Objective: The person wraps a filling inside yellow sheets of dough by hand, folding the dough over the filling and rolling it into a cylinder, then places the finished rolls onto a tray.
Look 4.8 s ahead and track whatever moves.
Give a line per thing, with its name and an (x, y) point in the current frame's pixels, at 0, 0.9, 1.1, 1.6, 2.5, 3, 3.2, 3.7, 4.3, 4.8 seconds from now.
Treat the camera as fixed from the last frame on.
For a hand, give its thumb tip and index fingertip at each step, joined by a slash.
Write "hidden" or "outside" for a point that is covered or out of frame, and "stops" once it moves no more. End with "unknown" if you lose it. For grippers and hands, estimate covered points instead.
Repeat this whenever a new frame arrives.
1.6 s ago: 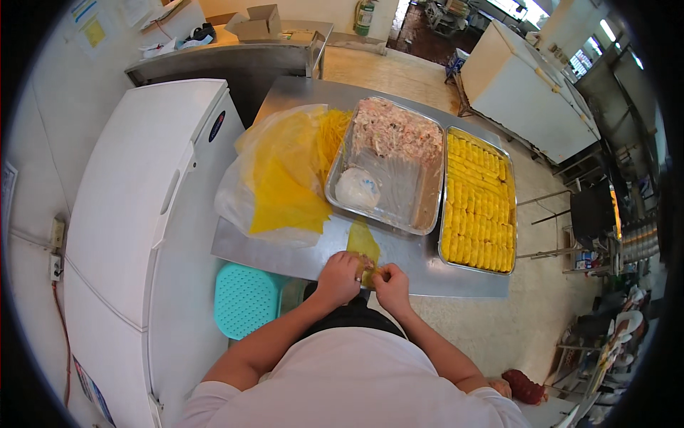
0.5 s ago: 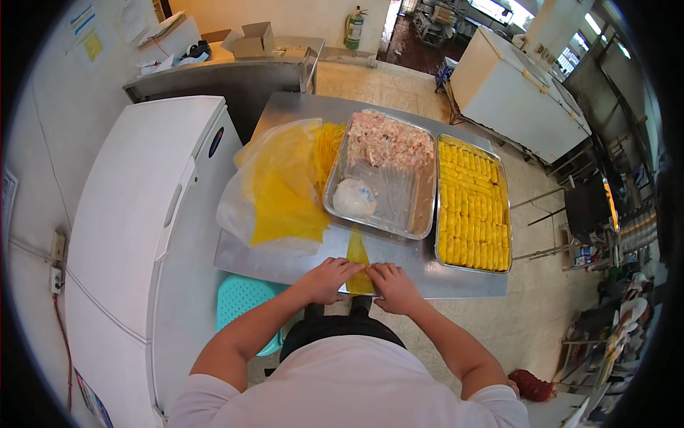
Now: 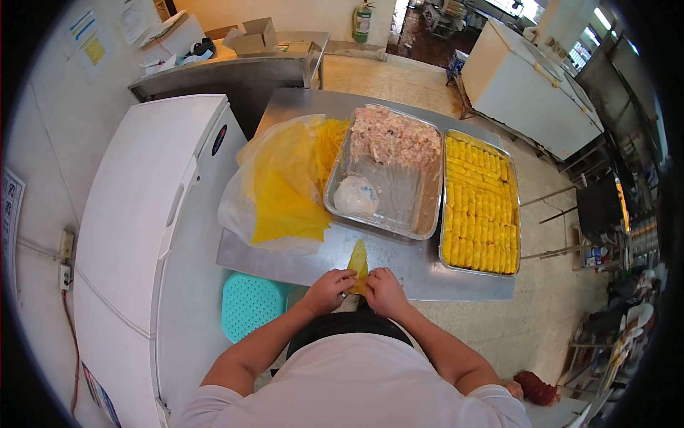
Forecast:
yellow filled dough roll: (359, 281) (358, 275) (357, 274) (356, 268) (360, 267) (361, 275) (361, 275) (360, 275) (356, 260) (359, 248)
left hand: (348, 290)/(356, 282) (353, 284)/(354, 274) (352, 282)/(354, 272) (353, 275)/(354, 265) (359, 277)/(361, 264) (359, 284)/(364, 272) (359, 284)/(363, 273) (358, 283)/(361, 270) (356, 266)/(358, 256) (353, 253)/(355, 242)
right hand: (366, 289)/(365, 282) (365, 284)/(365, 274) (361, 285)/(362, 275) (365, 275)/(365, 265) (369, 208)/(355, 196) (381, 210)/(367, 203) (388, 244)/(372, 232) (378, 268)/(368, 252) (365, 269)/(364, 258) (364, 260)/(368, 238)

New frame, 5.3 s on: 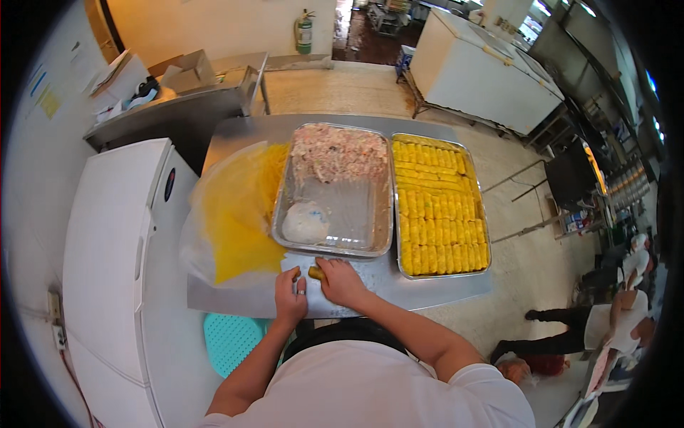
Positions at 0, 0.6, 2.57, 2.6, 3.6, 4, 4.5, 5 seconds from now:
yellow filled dough roll: (316, 273) (486, 205) hidden hidden hidden hidden hidden hidden
triangular yellow dough sheet: (244, 251) (244, 251) (249, 249) (248, 248) (257, 248) (259, 250) stops
left hand: (303, 281)/(299, 270) (331, 285)/(324, 273) (265, 272)/(260, 266) (260, 269)/(255, 262) (240, 237)/(236, 236) (244, 244)/(243, 240) (245, 251)/(242, 250) (246, 252)/(246, 248)
right hand: (326, 279)/(320, 261) (486, 209)/(488, 201) (286, 282)/(281, 275) (278, 279)/(273, 271) (272, 257)/(272, 250) (255, 236)/(257, 235) (253, 244)/(254, 238) (250, 243)/(252, 240)

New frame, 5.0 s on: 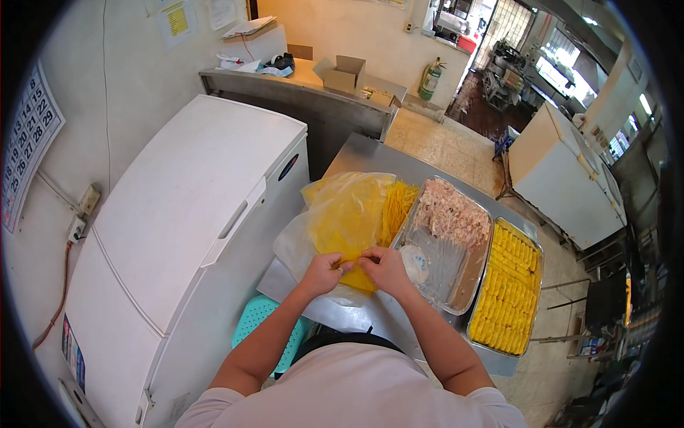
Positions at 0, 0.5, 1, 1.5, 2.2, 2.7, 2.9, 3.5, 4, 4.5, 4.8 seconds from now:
triangular yellow dough sheet: (353, 270) (354, 271) (355, 271) (342, 276) (347, 277) (342, 272) (337, 270) (328, 279) (324, 271) (312, 262) (305, 266)
thin yellow dough strip: hidden hidden hidden (494, 217) (448, 220) (411, 222) (492, 213) (381, 241) (371, 253) hidden hidden
left hand: (351, 266)/(350, 262) (352, 267)/(351, 262) (352, 263)/(347, 263) (323, 248)/(321, 251) (347, 257)/(343, 260) (330, 245)/(330, 247) (317, 240)/(322, 244) (300, 248)/(309, 249) (295, 246)/(301, 246) (277, 233)/(284, 229) (273, 236)/(279, 233)
right hand: (362, 261)/(362, 258) (363, 262)/(363, 258) (365, 259)/(365, 258) (488, 215)/(486, 215) (356, 255)/(358, 254) (407, 224)/(406, 232) (485, 206)/(482, 208) (378, 243)/(377, 236) (359, 267)/(363, 266) (349, 273)/(352, 270) (344, 271)/(347, 265)

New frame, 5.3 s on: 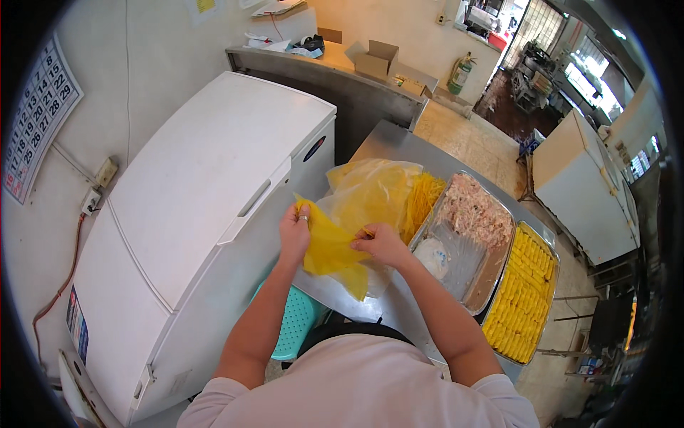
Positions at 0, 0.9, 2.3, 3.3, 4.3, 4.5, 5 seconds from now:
triangular yellow dough sheet: (330, 249) (331, 256) (402, 291) (354, 273) (330, 263) (341, 258) (365, 269)
thin yellow dough strip: hidden hidden (414, 258) (410, 242) (420, 179) (429, 178) hidden
left hand: (307, 206)/(312, 209) (311, 205)/(313, 206) (413, 258)/(421, 248) (372, 246)/(367, 249) (332, 262)/(331, 261) (348, 261)/(344, 259) (377, 245)/(377, 238)
right hand: (355, 246)/(354, 242) (366, 268)/(376, 270) (420, 297)/(416, 285) (413, 238)/(412, 240) (416, 181)/(426, 183) (425, 178)/(440, 178) (388, 282)/(388, 283)

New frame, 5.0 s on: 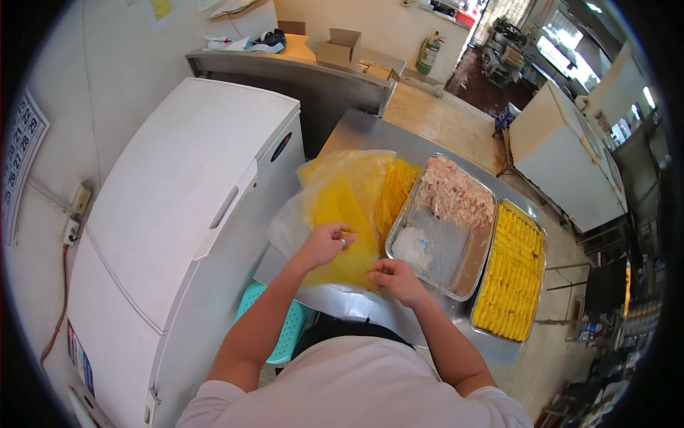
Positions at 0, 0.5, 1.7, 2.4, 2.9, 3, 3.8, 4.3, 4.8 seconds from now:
triangular yellow dough sheet: (344, 266) (390, 289) (396, 307) (391, 304) (382, 298) (383, 298) (392, 311) (394, 303) (403, 304)
left hand: (353, 240)/(354, 233) (369, 292)/(373, 268) (370, 307)/(371, 290) (374, 285)/(373, 274) (372, 275)/(378, 262) (372, 275)/(376, 260) (368, 312)/(379, 297) (366, 308)/(380, 298) (372, 312)/(380, 299)
right hand: (370, 277)/(370, 278) (408, 295)/(403, 298) (423, 312)/(424, 306) (411, 318)/(407, 305) (402, 304)/(398, 287) (406, 305)/(403, 287) (411, 324)/(407, 304) (410, 301)/(412, 281) (438, 227)/(439, 210)

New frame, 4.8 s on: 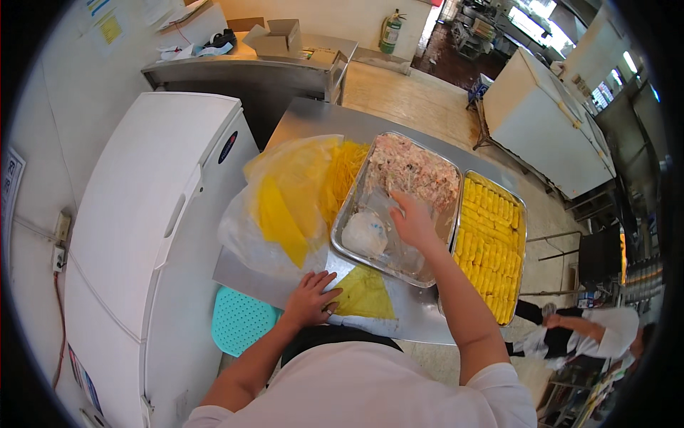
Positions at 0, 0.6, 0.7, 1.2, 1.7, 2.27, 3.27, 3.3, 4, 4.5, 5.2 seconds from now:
portion of pink meat filling: hidden (366, 194) (369, 200) (375, 186) (381, 188) (366, 270) (359, 298) stops
right hand: (393, 210)/(393, 192) (371, 203)/(369, 194) (373, 201)/(372, 197) (367, 202)/(369, 194) (387, 180)/(379, 179) (374, 262)/(366, 261) (371, 297)/(368, 294) (372, 296)/(370, 293) (359, 301)/(360, 290) (393, 285)/(394, 274) (358, 198)/(362, 202)

